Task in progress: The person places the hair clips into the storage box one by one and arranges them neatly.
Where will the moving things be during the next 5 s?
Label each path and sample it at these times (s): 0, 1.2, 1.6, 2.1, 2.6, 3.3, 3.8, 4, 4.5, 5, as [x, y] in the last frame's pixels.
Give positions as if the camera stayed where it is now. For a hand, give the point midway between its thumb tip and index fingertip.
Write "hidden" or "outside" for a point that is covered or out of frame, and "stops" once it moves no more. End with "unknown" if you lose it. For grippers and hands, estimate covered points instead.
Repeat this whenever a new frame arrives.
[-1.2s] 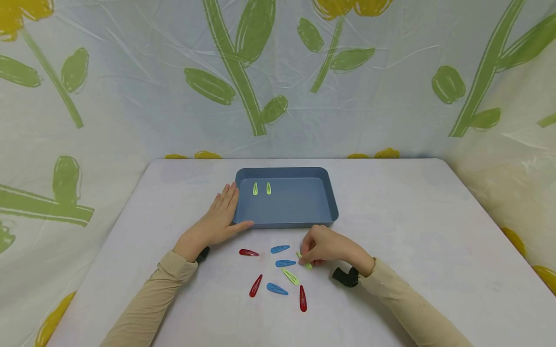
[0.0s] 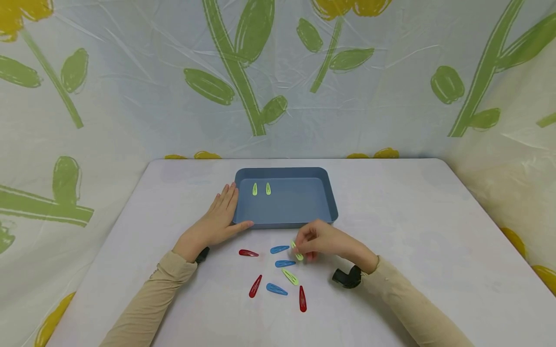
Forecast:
light green hair clip: [297, 252] [295, 218] [293, 203] [289, 185] [289, 170] [286, 170] [282, 174] [282, 176] [280, 182] [283, 187]
right hand: [297, 255] [296, 221] [293, 206] [290, 188] [289, 171] [286, 169] [283, 174] [282, 177] [281, 183] [283, 188]

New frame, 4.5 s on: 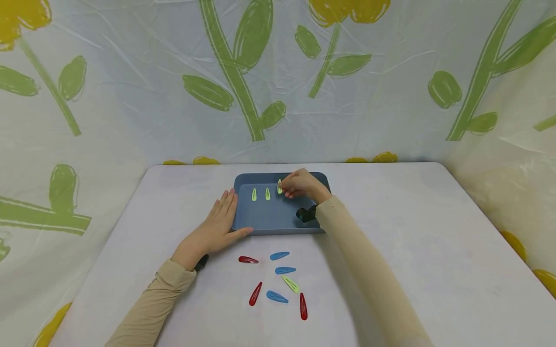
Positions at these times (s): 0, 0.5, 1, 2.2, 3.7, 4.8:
right hand: [280, 188] [282, 192] [282, 195] [284, 194] [284, 191] [286, 202]

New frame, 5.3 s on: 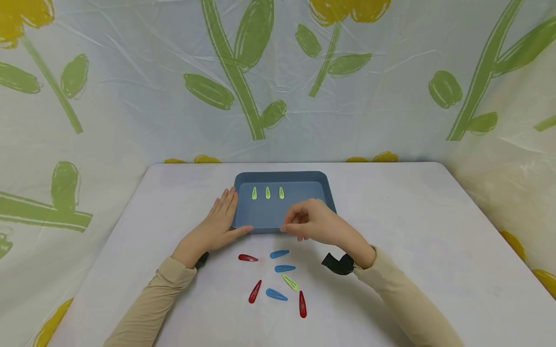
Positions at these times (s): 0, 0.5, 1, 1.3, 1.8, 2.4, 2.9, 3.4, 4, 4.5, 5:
light green hair clip: [290, 282] [290, 282] [290, 282] [291, 283] [291, 283] [289, 282] [287, 281] [286, 273] [285, 258] [285, 242] [287, 225]
right hand: [285, 232] [285, 255] [289, 275] [290, 281] [290, 284] [288, 284] [287, 283] [286, 275] [284, 260] [285, 244] [287, 227]

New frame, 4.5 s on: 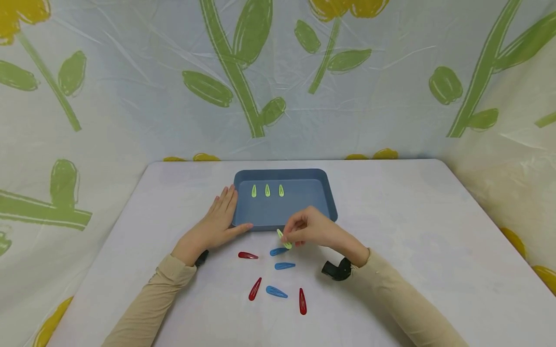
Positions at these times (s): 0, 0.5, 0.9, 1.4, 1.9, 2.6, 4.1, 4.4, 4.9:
light green hair clip: [285, 240] [286, 222] [290, 209] [291, 187] [291, 175] [291, 178] [293, 191] stops
right hand: [285, 241] [287, 225] [292, 210] [291, 187] [292, 174] [292, 177] [294, 191] stops

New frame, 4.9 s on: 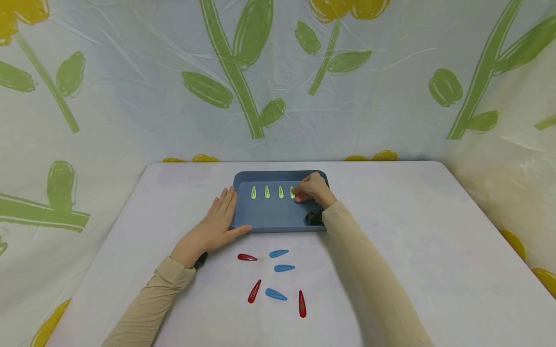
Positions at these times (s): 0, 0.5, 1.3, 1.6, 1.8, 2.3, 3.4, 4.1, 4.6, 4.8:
right hand: [294, 192] [295, 191] [295, 187] [294, 186] [293, 184] [294, 187] [287, 234] [294, 273] [303, 299] [303, 301]

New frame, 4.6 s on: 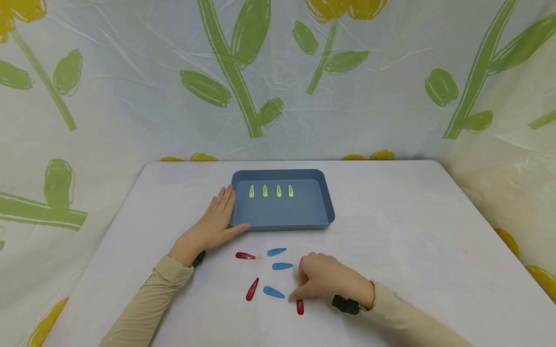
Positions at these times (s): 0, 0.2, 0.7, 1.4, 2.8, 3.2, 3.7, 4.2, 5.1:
red hair clip: [300, 304] [300, 303] [301, 302] [305, 298] [291, 264] [292, 255] [298, 240] [302, 221] [306, 192]
right hand: [300, 297] [301, 299] [302, 298] [301, 298] [291, 265] [291, 256] [299, 239] [303, 222] [307, 191]

